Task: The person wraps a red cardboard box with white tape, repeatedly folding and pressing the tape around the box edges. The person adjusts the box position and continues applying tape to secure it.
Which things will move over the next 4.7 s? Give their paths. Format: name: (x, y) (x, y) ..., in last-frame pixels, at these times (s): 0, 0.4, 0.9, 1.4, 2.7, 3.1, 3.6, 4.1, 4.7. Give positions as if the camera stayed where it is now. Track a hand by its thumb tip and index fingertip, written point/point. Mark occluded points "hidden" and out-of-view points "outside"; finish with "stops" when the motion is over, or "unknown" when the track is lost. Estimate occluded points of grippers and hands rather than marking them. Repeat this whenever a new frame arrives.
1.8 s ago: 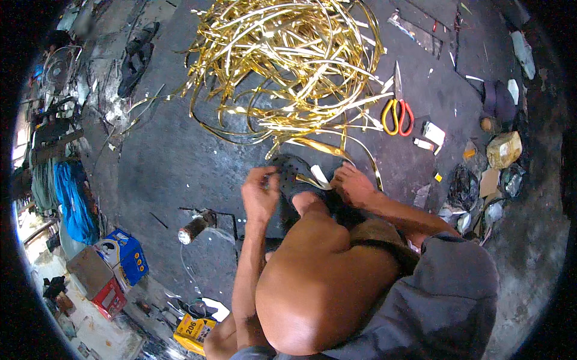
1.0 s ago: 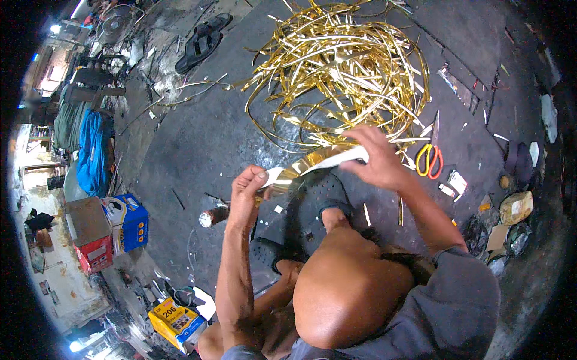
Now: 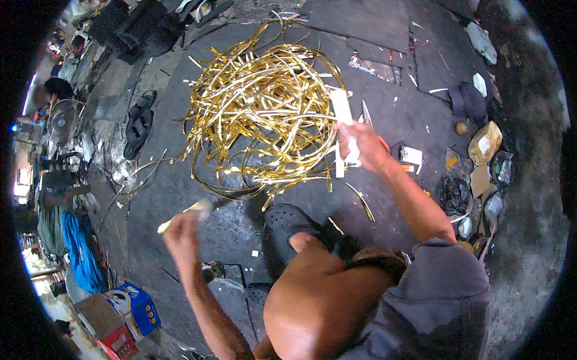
red cardboard box: (105, 328) (105, 328) (105, 328) (105, 328) (119, 322) (128, 327) (140, 316) (144, 314) (134, 339)
blue and white glue tin: (135, 310) (135, 310) (135, 310) (135, 310) (146, 305) (161, 309) (169, 298) (174, 306) (177, 310)
white-backed gold tape strip: (343, 121) (254, 194) (284, 232) (220, 190) (127, 277) (148, 284) hidden hidden (127, 349)
white-backed gold tape strip: (183, 217) (207, 277) (262, 302) (248, 329) stops
left hand: (190, 218)/(194, 218) (219, 242)/(218, 238) (255, 305)/(255, 305) (217, 323)/(215, 323) (142, 330)/(147, 331) (163, 333)/(169, 333) (177, 316)/(185, 320) (186, 324)/(188, 334) outside
right hand: (342, 125)/(333, 130) (272, 210)/(283, 215) (297, 232)/(299, 231) (236, 192)/(241, 190) (116, 282)/(121, 281) (131, 283)/(138, 285) (131, 275)/(134, 273) (126, 258)/(127, 256) (112, 332)/(116, 322)

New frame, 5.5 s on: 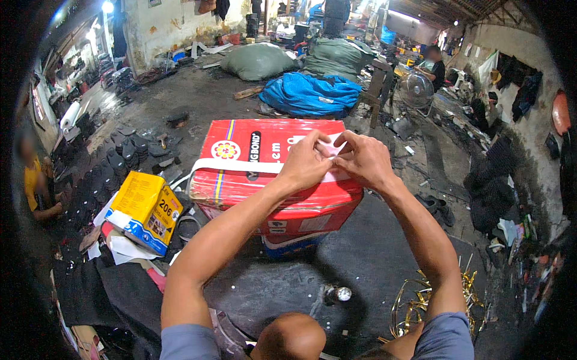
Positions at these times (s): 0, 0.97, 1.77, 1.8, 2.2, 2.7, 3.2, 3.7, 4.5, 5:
white-backed gold tape strip: (248, 166) (252, 165) (248, 167) (248, 167) (237, 163) (243, 169) (243, 168) (247, 168) (328, 195) (336, 199)
left hand: (334, 162)/(330, 146) (336, 170)/(335, 164) (331, 169)/(327, 167) (330, 168)/(326, 167) (339, 157)/(335, 160) (351, 158)/(349, 159) (350, 159)/(349, 160) (349, 161)/(349, 161) (345, 162)/(345, 164) (345, 163)/(349, 164)
right hand: (334, 163)/(338, 147) (351, 175)/(349, 171) (340, 166)/(342, 163) (340, 166)/(344, 161) (344, 149)/(350, 162) (370, 140)/(358, 163) (348, 147)/(346, 160) (344, 166)/(340, 181) (334, 224)/(335, 227) (339, 233)/(340, 236)

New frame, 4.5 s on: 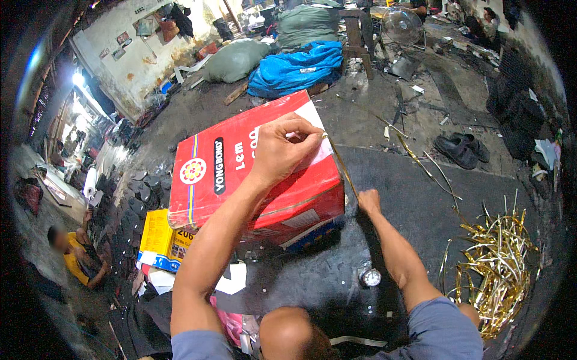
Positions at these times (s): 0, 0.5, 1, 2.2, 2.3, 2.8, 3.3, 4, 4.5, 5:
white-backed gold tape strip: (342, 166) (352, 167) (356, 167) hidden hidden hidden hidden hidden hidden hidden
white-backed gold tape strip: (357, 340) (357, 340) (357, 340) (355, 337) (356, 335) (297, 312) (231, 171) (223, 164) stops
left hand: (326, 129)/(328, 131) (327, 131)/(332, 130) (325, 131)/(332, 129) (327, 335)/(322, 326) (327, 337)/(320, 329) (253, 273)/(252, 266) (238, 140)/(233, 119) (317, 140)/(317, 133) (317, 133)/(313, 131) (322, 136)/(319, 133)
right hand: (365, 192)/(369, 195) (374, 200)/(376, 203) (378, 200)/(381, 205) (518, 230)/(524, 215) (481, 266)/(485, 251) (324, 300)/(328, 299) (306, 134)/(309, 124) (328, 136)/(327, 126) (327, 131)/(326, 122) (333, 126)/(336, 121)

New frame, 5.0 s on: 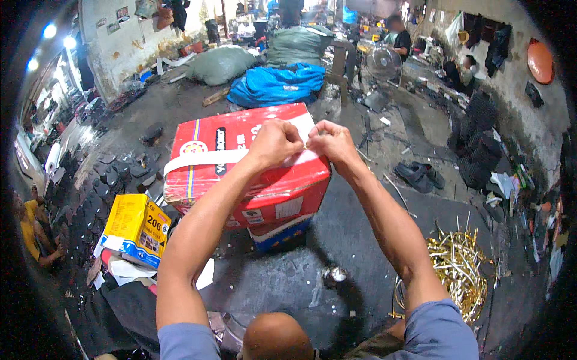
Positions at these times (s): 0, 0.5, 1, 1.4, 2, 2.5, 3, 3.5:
white-backed gold tape strip: (215, 157) (216, 160) (214, 161) (216, 161) (230, 161) (311, 179) (317, 179) (328, 220)
left hand: (300, 146)/(297, 144) (308, 138)/(303, 141) (314, 136)/(312, 138) (308, 139)/(306, 140) (308, 140)/(307, 140) (303, 142)/(303, 144) (307, 142)/(308, 140) (300, 149)/(310, 134)
right hand: (309, 139)/(311, 136) (313, 127)/(314, 140) (330, 113)/(320, 139) (310, 125)/(313, 135) (313, 180)/(314, 181) (315, 214)/(316, 216) (321, 219)/(324, 221) (369, 221)/(371, 225)

